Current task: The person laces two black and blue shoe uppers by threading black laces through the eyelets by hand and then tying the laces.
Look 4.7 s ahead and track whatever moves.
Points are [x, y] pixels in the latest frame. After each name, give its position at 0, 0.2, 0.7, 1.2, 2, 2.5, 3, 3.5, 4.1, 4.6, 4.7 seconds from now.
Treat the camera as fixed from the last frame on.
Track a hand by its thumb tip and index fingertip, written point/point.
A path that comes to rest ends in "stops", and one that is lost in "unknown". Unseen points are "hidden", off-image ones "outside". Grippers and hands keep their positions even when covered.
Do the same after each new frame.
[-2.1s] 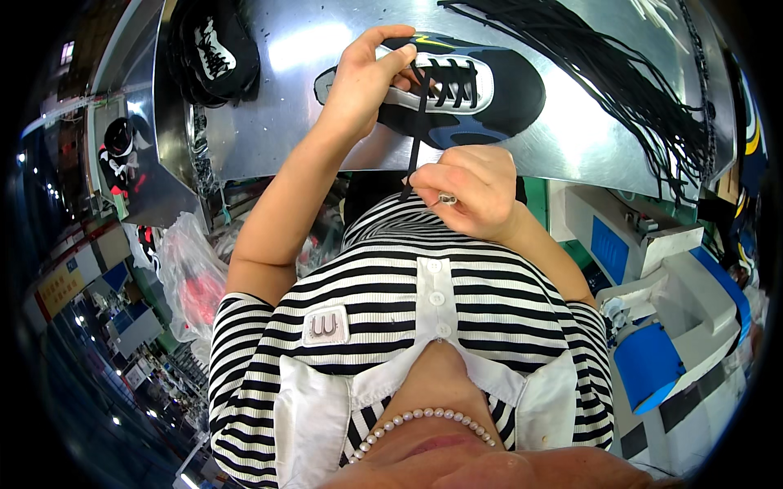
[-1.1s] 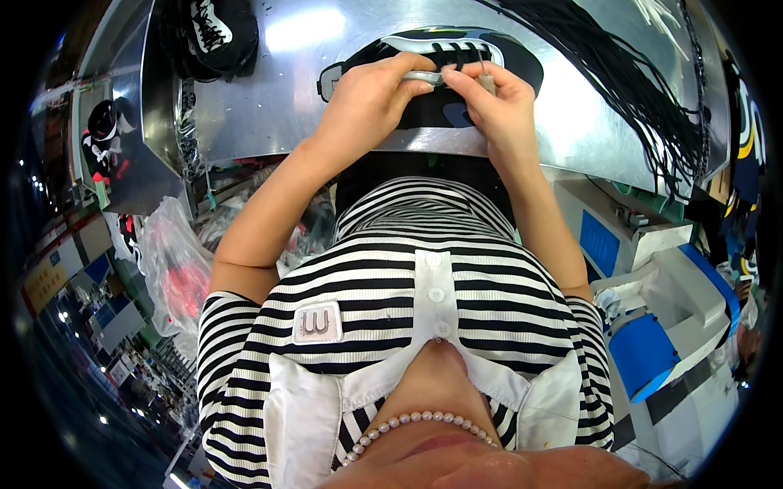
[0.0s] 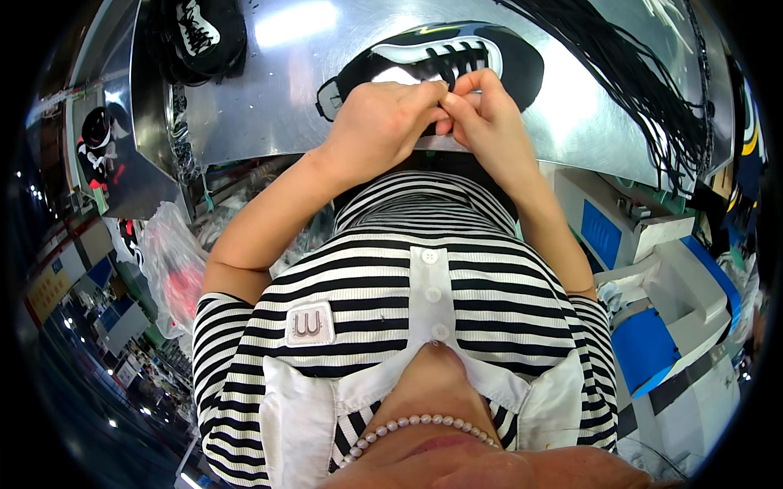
black and blue shoe upper: [438, 73] [439, 81] [445, 89] [455, 67] [448, 85] [453, 112] [466, 111] [423, 128] [431, 150] [402, 141] [405, 142]
black shoelace: [453, 67] [459, 75] [462, 84] [469, 70] [454, 95] [428, 141] [478, 124] [444, 138] [449, 178] [438, 173] [443, 172]
lacing hook tool: [473, 95] [485, 82] [514, 51] [570, 72] [544, 125] [533, 136] [547, 154] [561, 174] [527, 184] [495, 150] [496, 145]
left hand: [440, 118]/[445, 92] [435, 109]/[436, 84] [408, 118]/[391, 102] [397, 67]/[404, 43] [453, 119]/[443, 113] [411, 161]/[400, 155] [394, 132]/[406, 111] [389, 146]/[409, 114] [395, 171]/[419, 131] [399, 149]/[410, 114] [409, 139]/[412, 109]
right hand: [445, 99]/[452, 100] [472, 106]/[474, 104] [498, 46]/[497, 38] [539, 62]/[553, 67] [513, 112]/[507, 84] [507, 132]/[485, 93] [537, 141]/[491, 102] [522, 138]/[514, 121] [498, 180]/[484, 176] [445, 153]/[457, 144] [446, 154]/[458, 148]

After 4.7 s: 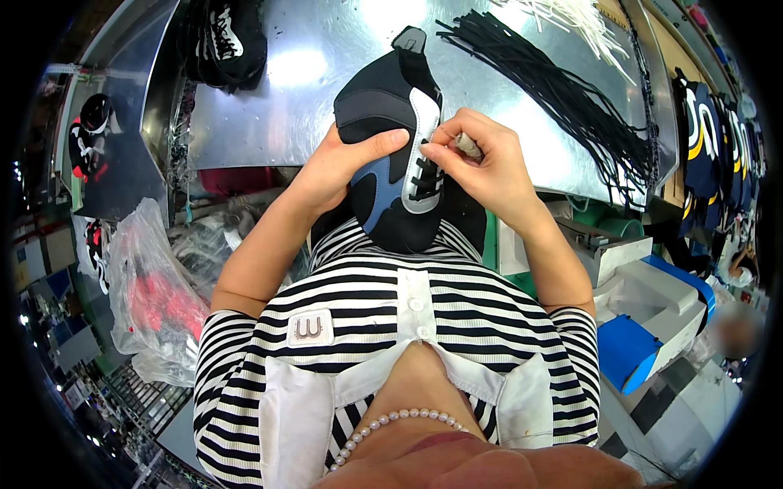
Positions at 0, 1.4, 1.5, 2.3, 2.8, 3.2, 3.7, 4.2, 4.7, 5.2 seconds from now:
black and blue shoe upper: [396, 144] [411, 141] [406, 141] [409, 157] [413, 158] [408, 141] [467, 139] [424, 123] [419, 123] [426, 118]
black shoelace: [426, 169] [412, 156] [410, 158] [418, 173] [419, 174] [407, 170] [484, 168] [427, 123] stops
lacing hook tool: [467, 145] [503, 121] [514, 121] [438, 123] [428, 118] [472, 133] [494, 119] [515, 106] [491, 106] [483, 101]
left hand: [401, 137]/[403, 121] [355, 116]/[395, 105] [355, 117]/[396, 107] [371, 125]/[407, 117] [373, 129]/[409, 124] [350, 123]/[393, 115] [399, 135]/[422, 106] [358, 95]/[384, 88] [351, 117]/[359, 104] [383, 99]/[389, 79]
right hand: [429, 153]/[438, 150] [484, 115]/[485, 109] [480, 114]/[481, 104] [418, 140]/[394, 92] [423, 125]/[412, 85] [477, 120]/[460, 110] [555, 127]/[522, 105] [497, 100]/[490, 92] [481, 103]/[476, 109] [473, 100]/[466, 100]

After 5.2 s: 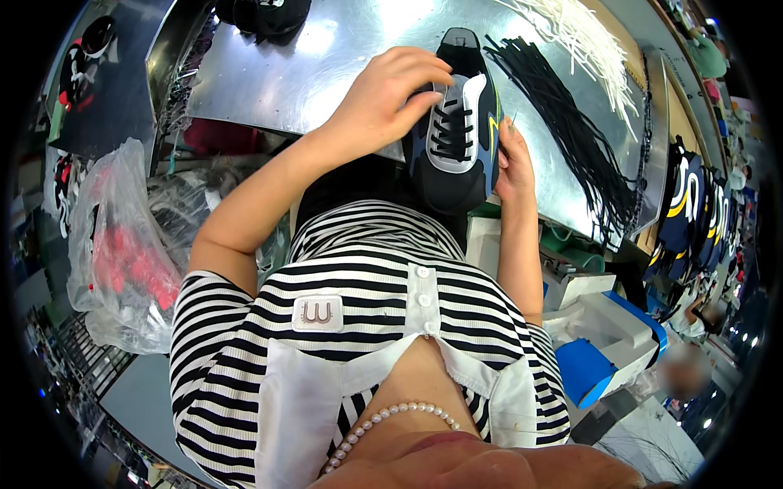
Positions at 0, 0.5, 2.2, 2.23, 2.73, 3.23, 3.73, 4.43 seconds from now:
black shoelace: [451, 131] [447, 122] [433, 126] [435, 127] [445, 124] [458, 123] [458, 124] [465, 133]
lacing hook tool: [510, 125] [510, 119] [500, 112] [500, 113] [507, 110] [484, 143] [470, 138] [507, 148]
left hand: [433, 98]/[444, 81] [461, 88]/[469, 77] [444, 96]/[475, 77] [445, 96]/[476, 75] [449, 96]/[467, 78] [460, 93]/[472, 77] [464, 101]/[485, 86] [464, 101]/[482, 91]
right hand: [502, 121]/[495, 119] [495, 114]/[491, 115] [479, 105]/[482, 101] [479, 105]/[482, 102] [485, 102]/[486, 100] [464, 132]/[470, 123] [452, 137]/[463, 132] [491, 136]/[494, 134]

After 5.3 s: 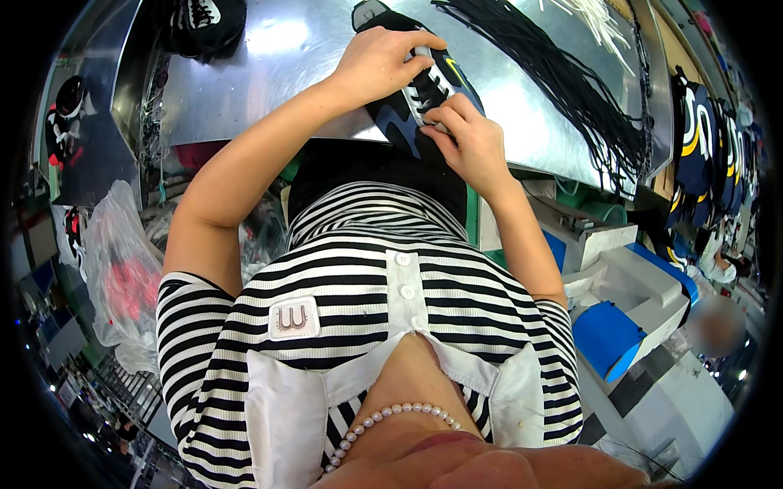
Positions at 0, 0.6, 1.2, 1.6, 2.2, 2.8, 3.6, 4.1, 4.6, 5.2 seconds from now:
black and blue shoe upper: [425, 90] [425, 89] [453, 98] [446, 99] [441, 111] [400, 124] [436, 121] [443, 108] [469, 100] [463, 116]
black shoelace: [428, 97] [427, 101] [450, 103] [443, 105] [428, 136] [426, 114] [457, 145] [441, 136] [471, 129] [460, 146]
lacing hook tool: [440, 127] [465, 129] [514, 96] [511, 97] [523, 115] [536, 134] [530, 127] [508, 109] [529, 98] hidden
left hand: [425, 61]/[438, 46] [425, 66]/[445, 47] [426, 99]/[435, 80] [438, 132]/[434, 120] [403, 148]/[402, 136] [376, 113]/[400, 100] [391, 128]/[429, 107] [396, 126]/[432, 98] [446, 118]/[462, 94] [449, 141]/[432, 125]
right hand: [427, 130]/[432, 120] [439, 130]/[444, 123] [490, 96]/[482, 74] [482, 100]/[481, 80] [489, 127]/[484, 93] [499, 119]/[497, 108] [498, 144]/[488, 141] [501, 109]/[484, 84] [537, 106]/[480, 82] [518, 100]/[464, 76]

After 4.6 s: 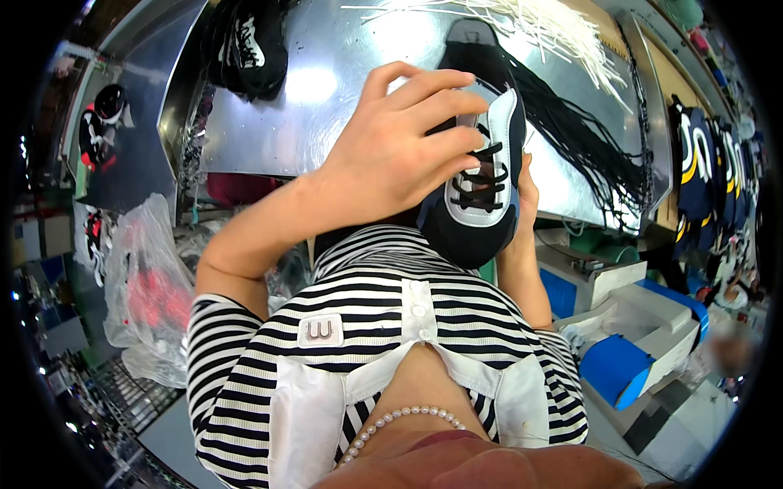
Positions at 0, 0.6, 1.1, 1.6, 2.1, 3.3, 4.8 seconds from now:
black and blue shoe upper: [477, 149] [473, 164] [475, 165] [470, 161] [461, 163] [459, 142] [438, 121]
black shoelace: [480, 175] [468, 186] [452, 182] [459, 179] [458, 179] [470, 156] [432, 136]
lacing hook tool: [527, 144] hidden hidden hidden hidden hidden [481, 121]
left hand: [456, 163]/[467, 143] [459, 183]/[445, 170] [428, 190]/[418, 180] [438, 153]/[428, 143] [432, 147]/[426, 133] [393, 137]/[409, 132] [437, 138]/[430, 129]
right hand: [535, 151]/[486, 133] [519, 147]/[474, 129] [527, 153]/[491, 132] [520, 144]/[484, 122] [505, 143]/[477, 123] [512, 137]/[473, 133] [459, 114]/[460, 111]

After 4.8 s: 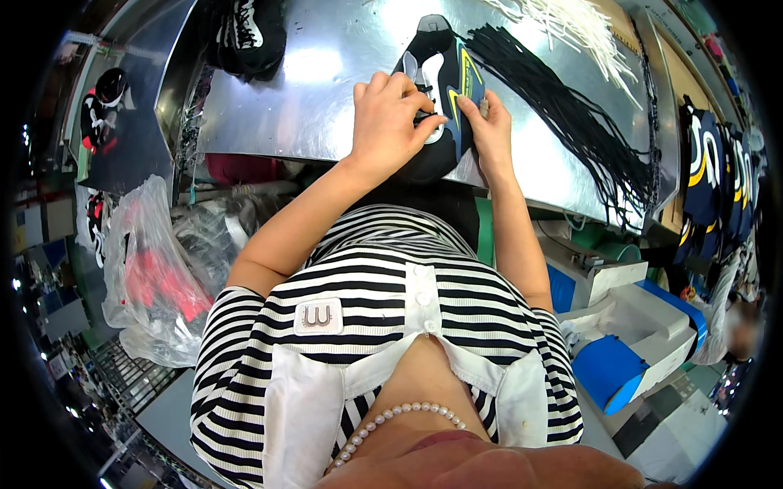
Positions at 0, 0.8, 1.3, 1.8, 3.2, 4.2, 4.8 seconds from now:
black and blue shoe upper: [438, 104] [461, 106] [446, 101] [434, 100] [436, 117] [429, 143] [434, 149]
black shoelace: [431, 119] [456, 113] [446, 107] [421, 106] [442, 128] [423, 147] [422, 150]
lacing hook tool: [483, 106] [511, 99] [530, 100] [483, 96] [497, 113] [488, 123] [497, 129]
left hand: [435, 121]/[428, 112] [402, 95]/[398, 89] [389, 86]/[410, 76] [420, 104]/[413, 91] [403, 99]/[402, 83] [415, 139]/[404, 133] [400, 125]/[393, 122]
right hand: [461, 98]/[462, 94] [497, 96]/[480, 86] [522, 98]/[503, 75] [465, 89]/[460, 85] [483, 111]/[470, 106] [469, 114]/[462, 111] [477, 119]/[468, 113]

